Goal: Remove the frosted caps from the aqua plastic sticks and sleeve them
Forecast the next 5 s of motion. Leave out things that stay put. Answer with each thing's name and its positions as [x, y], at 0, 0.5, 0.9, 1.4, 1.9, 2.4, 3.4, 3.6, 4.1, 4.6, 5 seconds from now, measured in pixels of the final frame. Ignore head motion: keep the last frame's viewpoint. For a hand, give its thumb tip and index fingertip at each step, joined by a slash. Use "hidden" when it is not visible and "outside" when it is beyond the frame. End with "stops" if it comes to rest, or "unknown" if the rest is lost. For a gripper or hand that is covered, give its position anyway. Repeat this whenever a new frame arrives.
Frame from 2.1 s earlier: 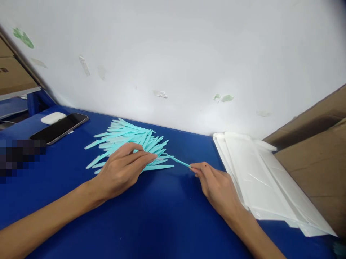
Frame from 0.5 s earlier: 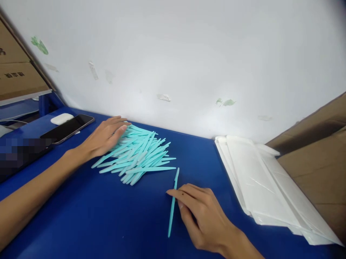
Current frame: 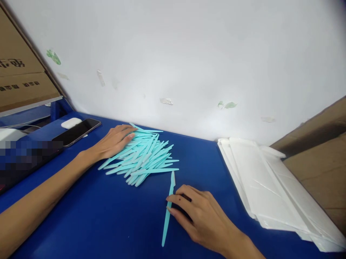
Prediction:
single aqua plastic stick: [169, 207] [178, 209] [177, 201] [176, 188] [175, 187] [169, 183] stops
bunch of aqua plastic sticks: hidden hidden hidden hidden hidden hidden hidden hidden [132, 141] [131, 134] [133, 134]
white sleeve with clear front: [259, 184] [259, 184] [259, 184] [259, 184] [259, 184] [259, 184] [262, 184] [258, 180] [256, 182] [246, 181] [243, 178]
left hand: [135, 136]/[138, 129] [138, 137]/[142, 127] [138, 138]/[142, 129] [141, 141]/[145, 134] [140, 140]/[143, 132] [142, 142]/[144, 135] [143, 145]/[141, 143] [140, 144]/[141, 143] [137, 142]/[139, 143] [134, 133]/[131, 141] [138, 137]/[132, 144]
right hand: [173, 209]/[167, 203] [170, 210]/[173, 212] [181, 206]/[171, 201] [193, 194]/[178, 198] [183, 200]/[169, 199] [185, 194]/[171, 189] [236, 163]/[250, 155] [237, 161]/[249, 153] [238, 164]/[245, 158] [225, 164]/[235, 156] [227, 164]/[235, 152]

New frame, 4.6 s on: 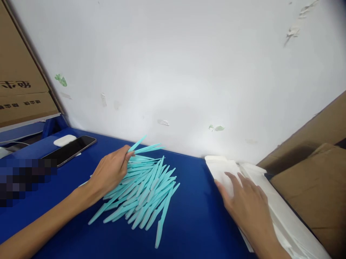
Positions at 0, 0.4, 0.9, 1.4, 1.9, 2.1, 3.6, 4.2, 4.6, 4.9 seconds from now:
bunch of aqua plastic sticks: [129, 153] [132, 154] [131, 153] [127, 152] [118, 148] [116, 151] [131, 142] [134, 142] [135, 147] [135, 148]
white sleeve with clear front: [240, 201] [237, 199] [225, 195] [221, 197] [218, 198] [218, 197] [213, 196] stops
left hand: [132, 153]/[128, 160] [136, 157]/[130, 165] [136, 156]/[136, 157] [134, 148]/[132, 159] [130, 144]/[123, 155] [131, 150]/[128, 154] [139, 145]/[130, 147] [144, 146]/[136, 148] [140, 158]/[138, 155] [139, 156]/[136, 154]
right hand: [219, 184]/[228, 175] [221, 184]/[228, 171] [209, 187]/[211, 171] [205, 190]/[206, 174] [204, 192]/[204, 175] stops

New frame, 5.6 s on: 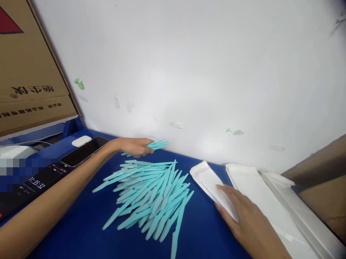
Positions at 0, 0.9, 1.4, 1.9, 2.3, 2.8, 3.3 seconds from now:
bunch of aqua plastic sticks: [148, 147] [147, 153] [146, 154] [146, 155] [146, 155] [147, 156] [147, 150]
left hand: [155, 154]/[150, 152] [150, 161]/[147, 160] [149, 165]/[147, 161] [148, 163]/[145, 159] [149, 162]/[144, 159] [149, 162]/[147, 159] [150, 154]/[148, 153]

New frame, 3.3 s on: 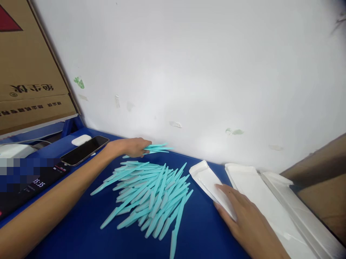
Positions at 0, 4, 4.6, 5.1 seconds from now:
bunch of aqua plastic sticks: [147, 150] hidden [218, 253] [216, 243]
white sleeve with clear front: [232, 208] [244, 209] stops

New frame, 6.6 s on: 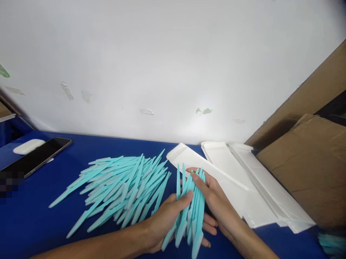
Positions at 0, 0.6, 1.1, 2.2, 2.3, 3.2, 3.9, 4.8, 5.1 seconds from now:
left hand: [196, 187]/[212, 224] [199, 192]/[201, 207] [197, 192]/[195, 197] [201, 192]/[196, 196] [201, 192]/[196, 197] [201, 191]/[200, 196] [202, 190]/[195, 212] [220, 225]/[210, 233] [209, 219]/[197, 217]
right hand: [194, 171]/[186, 171] [194, 171]/[187, 171] [195, 170]/[190, 166] [197, 171]/[190, 167] [197, 171]/[190, 167] [197, 171]/[191, 167] [210, 166]/[197, 164] [192, 197]/[187, 177] [216, 176]/[193, 170]

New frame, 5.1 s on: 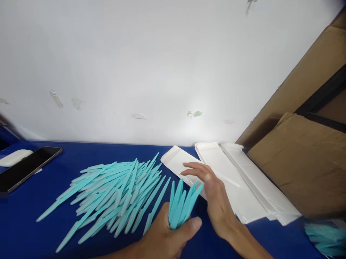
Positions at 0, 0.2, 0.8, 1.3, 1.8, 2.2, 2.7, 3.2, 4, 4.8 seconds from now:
bunch of aqua plastic sticks: [178, 216] [179, 220] [178, 221] [178, 221] [102, 143] [111, 138] [129, 143] [128, 140] [124, 139] [127, 141]
white sleeve with clear front: [201, 179] [201, 180] [200, 179] [200, 175] [186, 176] [171, 183] [174, 183] [172, 191] stops
left hand: [200, 218]/[190, 218] [205, 224]/[186, 230] [201, 227]/[184, 238] [204, 226]/[182, 237] [127, 122]/[127, 156] [124, 124]/[133, 147] [139, 127]/[156, 138] [142, 125]/[151, 140] [137, 123]/[148, 138] [137, 127]/[148, 140]
right hand: [204, 175]/[183, 172] [189, 173]/[192, 158] [187, 177]/[193, 161] [189, 172]/[195, 158] [184, 182]/[185, 162] [178, 190]/[178, 170] [179, 190]/[179, 171] [174, 195]/[177, 169] [171, 206]/[176, 169] [169, 205]/[171, 174]

